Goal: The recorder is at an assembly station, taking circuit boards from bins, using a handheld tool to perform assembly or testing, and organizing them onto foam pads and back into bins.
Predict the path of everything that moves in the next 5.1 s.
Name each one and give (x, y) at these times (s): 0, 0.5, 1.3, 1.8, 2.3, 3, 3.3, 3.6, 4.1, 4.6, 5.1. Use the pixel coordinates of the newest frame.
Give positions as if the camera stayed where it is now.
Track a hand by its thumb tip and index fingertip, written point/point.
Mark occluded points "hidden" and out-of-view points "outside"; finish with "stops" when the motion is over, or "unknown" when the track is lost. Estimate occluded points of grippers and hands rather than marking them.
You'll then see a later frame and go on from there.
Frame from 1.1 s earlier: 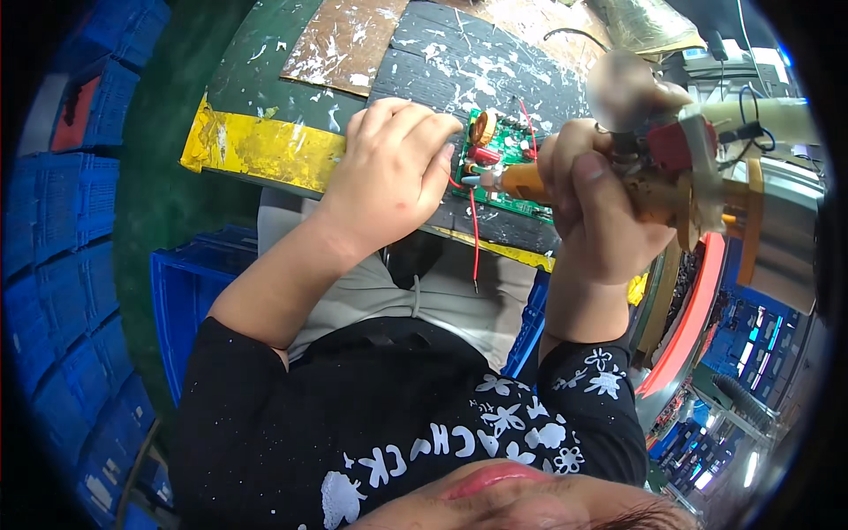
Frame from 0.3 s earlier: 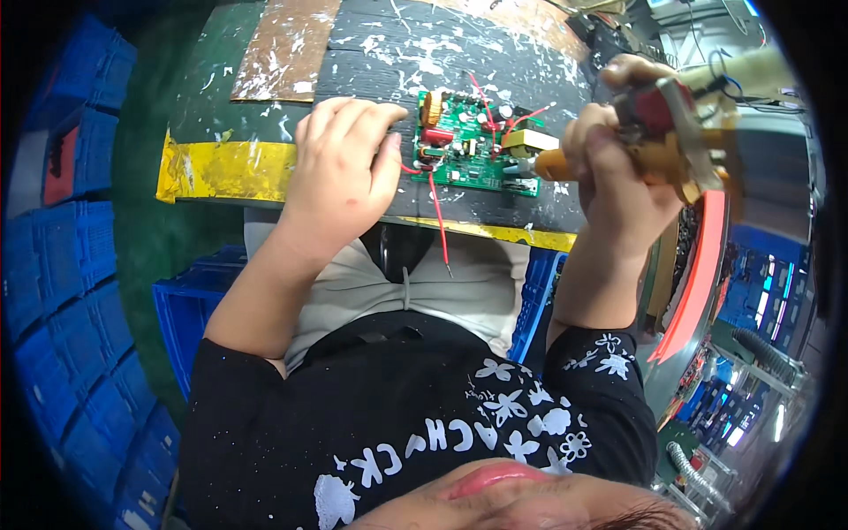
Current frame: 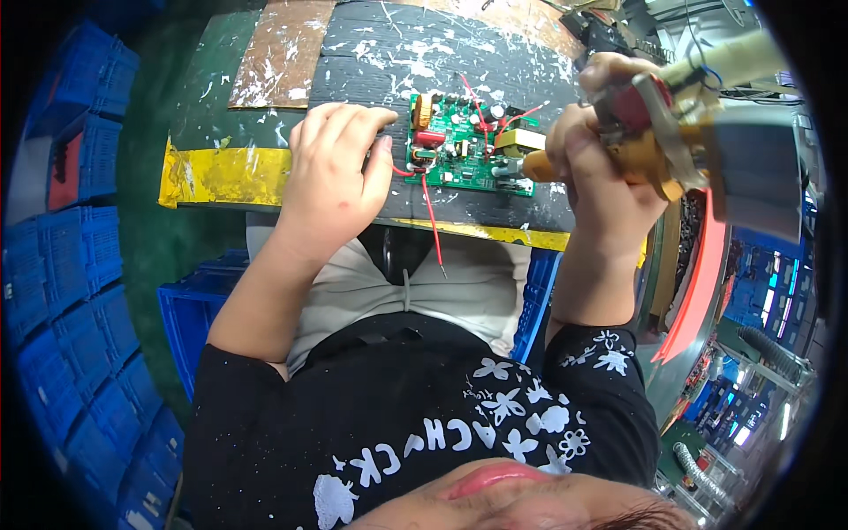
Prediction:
orange handheld glue dispenser: (656, 156) (673, 194) outside stops
green circuit board with red wires: (472, 143) (472, 143) (472, 143) (471, 171) (552, 308) (495, 302) (493, 303) (500, 302) hidden hidden hidden
empty blue plastic bin: (215, 321) (215, 321) (215, 321) (215, 321) (215, 321) (215, 321) (215, 321) (215, 321) (215, 321) (240, 351) (245, 337)
left hand: (384, 145)/(391, 119) (379, 143)/(386, 117) (381, 129)/(382, 108) (280, 79)/(291, 67) (263, 67)/(271, 53) (272, 62)/(273, 52) (270, 64)/(273, 53) (276, 85)/(277, 51) (259, 211)/(253, 198) (295, 371)/(288, 371) (260, 416)/(258, 423)
right hand: (573, 125)/(603, 60) (606, 163)/(654, 88) (530, 66)/(562, 10) (517, 186)/(535, 173) (562, 334)/(561, 339) (493, 323)/(495, 328) (490, 321)/(492, 329) (493, 324)/(495, 328) (539, 277)/(540, 281) (445, 299)/(451, 297) (448, 308)/(453, 306)

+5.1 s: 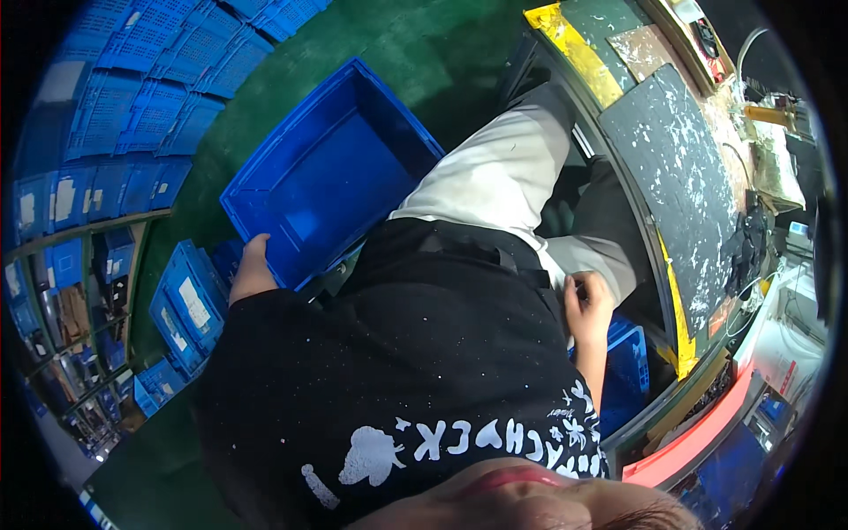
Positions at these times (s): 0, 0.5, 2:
empty blue plastic bin: (331, 175) (331, 162) (443, 38)
left hand: (267, 240)/(256, 243) (236, 212)/(241, 208) (400, 3)/(388, 11)
right hand: (571, 282)/(576, 284) (656, 215)/(657, 219) (668, 262)/(667, 264)

